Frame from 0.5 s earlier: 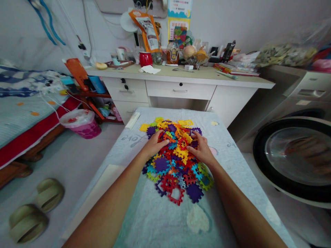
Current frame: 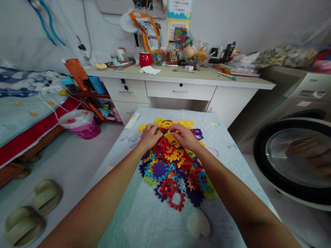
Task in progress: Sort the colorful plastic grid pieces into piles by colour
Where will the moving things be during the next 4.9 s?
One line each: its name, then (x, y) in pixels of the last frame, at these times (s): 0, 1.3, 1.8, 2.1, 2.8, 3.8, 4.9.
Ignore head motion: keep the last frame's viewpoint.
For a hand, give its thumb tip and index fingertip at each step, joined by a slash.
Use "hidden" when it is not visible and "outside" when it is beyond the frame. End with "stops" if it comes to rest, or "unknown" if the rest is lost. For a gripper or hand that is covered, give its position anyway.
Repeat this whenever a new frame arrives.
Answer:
pile of colorful plastic grid pieces: (174, 160) (173, 163) (173, 166) (173, 161) (174, 158) (173, 152) (172, 142)
left hand: (161, 133)/(161, 128) (167, 124)/(168, 118) (163, 153)/(164, 139) (165, 188)/(159, 150) (162, 153)/(157, 135) (180, 188)/(175, 156) (178, 171)/(169, 145)
right hand: (174, 133)/(169, 131) (172, 127)/(170, 119) (176, 157)/(174, 142) (187, 185)/(191, 149) (185, 142)/(187, 135) (193, 171)/(197, 150) (183, 163)/(185, 149)

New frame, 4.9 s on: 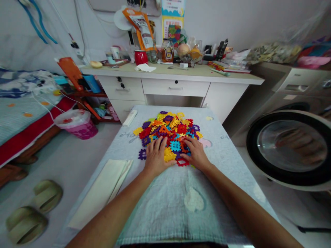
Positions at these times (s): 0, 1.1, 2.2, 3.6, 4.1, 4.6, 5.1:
pile of colorful plastic grid pieces: (169, 136) (169, 139) (171, 141) (170, 144) (170, 149) stops
left hand: (175, 161)/(166, 138) (155, 139)/(151, 132) (146, 128)/(141, 127) (148, 126)/(143, 126) (145, 124)/(143, 124) (152, 128)/(148, 124) (150, 126)/(147, 125)
right hand: (180, 154)/(181, 141) (186, 154)/(188, 141) (195, 139)/(192, 135) (166, 113)/(170, 110) (163, 126)/(162, 126) (181, 118)/(180, 118) (170, 116)/(168, 116)

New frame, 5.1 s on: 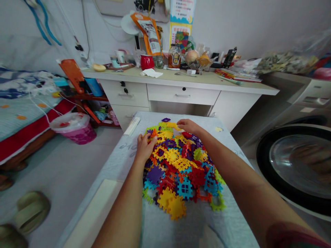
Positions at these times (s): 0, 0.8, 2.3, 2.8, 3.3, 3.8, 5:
purple open frame piece: (166, 120) (173, 127) (210, 138) (211, 138) (214, 127) (216, 129) hidden
purple grid piece: hidden hidden (195, 138) (195, 138) (195, 138) (195, 138) (204, 129)
right hand: (177, 126)/(175, 126) (175, 133)/(173, 134) (217, 143)/(214, 137) (210, 141)/(214, 138) (215, 130)/(217, 129) (217, 131)/(219, 130) (208, 132)/(209, 131)

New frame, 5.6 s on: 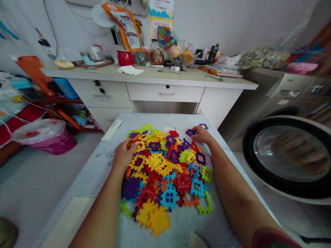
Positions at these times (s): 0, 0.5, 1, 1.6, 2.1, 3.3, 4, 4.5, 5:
purple grid piece: (191, 132) (204, 125) (204, 126) (203, 126) (203, 126) hidden hidden hidden hidden
purple grid tile: (186, 144) (186, 144) (186, 144) (186, 144) (187, 142) (205, 123) (204, 125) stops
right hand: (193, 136)/(193, 131) (204, 127)/(207, 126) (203, 128)/(206, 126) (188, 141)/(183, 140) (190, 143)/(190, 141) (205, 126)/(210, 123) (203, 127)/(208, 125) (180, 136)/(176, 133) (177, 134)/(176, 133)

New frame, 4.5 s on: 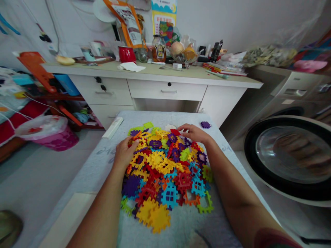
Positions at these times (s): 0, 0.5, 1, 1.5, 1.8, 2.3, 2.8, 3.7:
purple window grid piece: (172, 138) (174, 134) (198, 129) (198, 133) (207, 120) (205, 123) stops
right hand: (182, 135)/(177, 132) (178, 132)/(177, 131) (201, 130)/(199, 128) (200, 137)/(201, 132) (206, 123)/(210, 122) (205, 125)/(209, 124) (204, 126)/(210, 123) (182, 137)/(174, 135)

